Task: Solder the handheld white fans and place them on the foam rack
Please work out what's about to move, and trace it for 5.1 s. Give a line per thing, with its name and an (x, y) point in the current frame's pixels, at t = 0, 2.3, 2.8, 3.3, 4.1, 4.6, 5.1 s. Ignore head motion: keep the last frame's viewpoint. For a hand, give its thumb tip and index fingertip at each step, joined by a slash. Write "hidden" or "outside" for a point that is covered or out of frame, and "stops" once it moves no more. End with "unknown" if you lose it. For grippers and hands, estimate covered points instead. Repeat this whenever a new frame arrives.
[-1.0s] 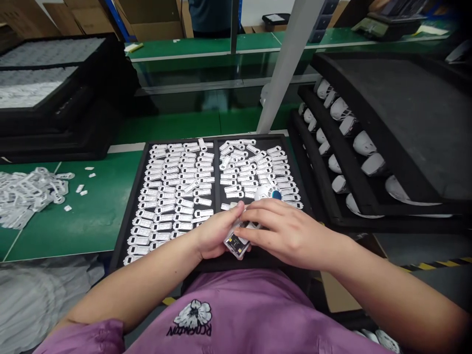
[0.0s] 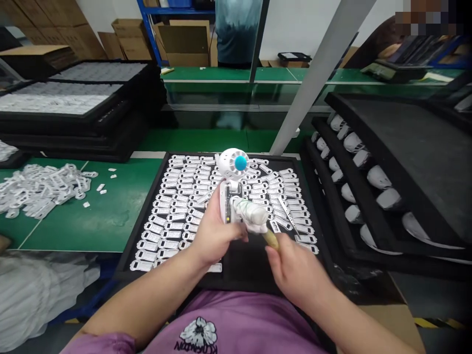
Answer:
white handheld fan: (232, 185) (265, 119) stops
white handheld fan: hidden outside outside (327, 227) (218, 195) (219, 197) (244, 208)
small white plastic cover plate: hidden hidden hidden hidden (274, 224) (270, 226) (273, 248)

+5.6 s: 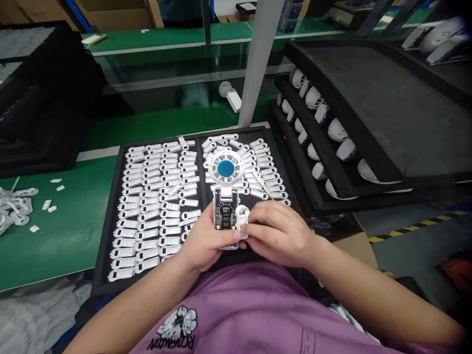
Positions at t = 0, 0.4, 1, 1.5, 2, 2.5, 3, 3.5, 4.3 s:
small white plastic cover plate: (243, 221) (239, 218) (244, 221) (243, 227) (245, 229) (245, 229) (245, 227) (252, 233) (254, 232)
left hand: (248, 235)/(236, 211) (241, 222)/(236, 207) (245, 224)/(238, 212) (249, 229)/(241, 213) (249, 231)/(246, 215) (250, 231)/(249, 216) (249, 228)/(242, 212) (254, 232)/(247, 212) (252, 230)/(239, 213)
right hand: (250, 237)/(242, 231) (241, 235)/(242, 226) (246, 238)/(245, 229) (253, 233)/(253, 235) (256, 234)/(250, 235) (252, 232)/(249, 231) (249, 248)/(246, 234) (256, 235)/(254, 211) (253, 237)/(246, 217)

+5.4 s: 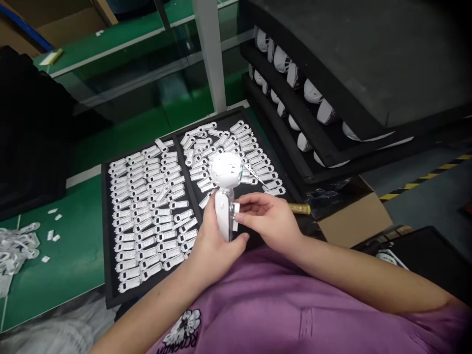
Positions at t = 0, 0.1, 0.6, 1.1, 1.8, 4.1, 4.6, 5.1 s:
white handheld fan: (225, 194) (224, 193) (193, 179) (165, 168) (169, 171) hidden hidden (172, 88)
white handheld fan: hidden hidden hidden hidden hidden outside hidden (201, 160)
cloth-wrapped hammer with yellow handle: (295, 207) (295, 207) (249, 204) (298, 204) (255, 214) hidden hidden (328, 212)
small white plastic cover plate: (235, 216) (235, 216) (196, 202) (163, 193) (161, 200) hidden hidden hidden
left hand: (245, 232)/(217, 191) (244, 231)/(217, 190) (209, 217)/(198, 195) (178, 208)/(165, 185) (151, 212)/(162, 181) outside unknown
right hand: (233, 219)/(237, 203) (232, 220)/(236, 204) (251, 207)/(251, 197) (247, 206)/(246, 210) (236, 229)/(230, 223) unknown

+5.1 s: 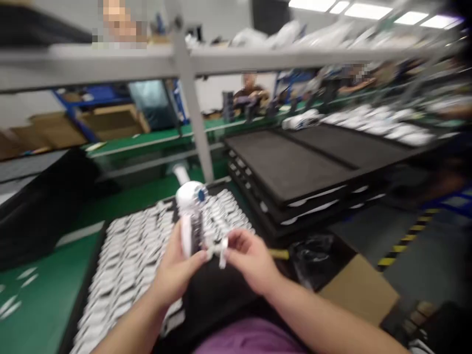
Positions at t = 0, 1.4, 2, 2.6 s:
white handheld fan: (192, 216) (171, 234) (187, 236) (178, 236)
cloth-wrapped hammer with yellow handle: (271, 253) (195, 268) (207, 260) (205, 279)
small white plastic cover plate: (223, 252) (171, 254) (188, 261) (175, 256)
left hand: (208, 250)/(192, 218) (182, 275)/(173, 249) (200, 278)/(188, 246) (155, 261)/(175, 245)
right hand: (217, 256)/(226, 245) (206, 273)/(206, 277) (220, 270)/(214, 270) (221, 293)/(221, 305)

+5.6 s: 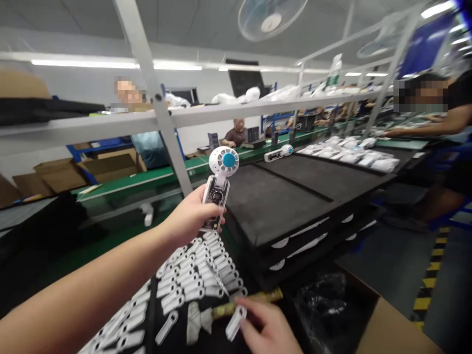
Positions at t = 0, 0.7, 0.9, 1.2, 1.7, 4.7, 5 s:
white handheld fan: (219, 186) (180, 292) (183, 299) (140, 303) (111, 304) hidden hidden
white handheld fan: (279, 153) (279, 153) (279, 153) (279, 153) (279, 153) hidden (291, 136)
cloth-wrapped hammer with yellow handle: (230, 310) (230, 310) (230, 310) (221, 320) (203, 334) hidden hidden
small white plastic cover plate: (236, 323) (191, 316) (193, 321) (152, 324) (125, 324) hidden hidden
left hand: (224, 211)/(221, 195) (191, 341)/(181, 285) outside/(185, 289) (158, 350)/(161, 308) (132, 343)/(133, 303) unknown
right hand: (241, 326)/(233, 306) (184, 325)/(194, 308) (188, 327)/(198, 301) (223, 321)/(223, 314) (195, 344)/(193, 338) unknown

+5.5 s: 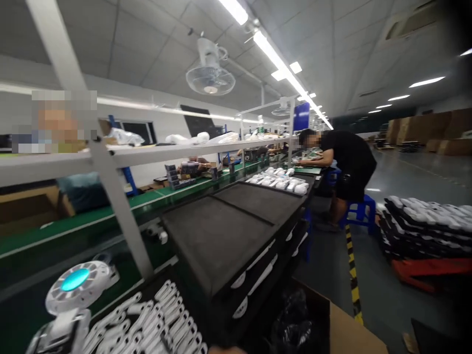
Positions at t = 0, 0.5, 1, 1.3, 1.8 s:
white handheld fan: (197, 220) outside outside outside outside

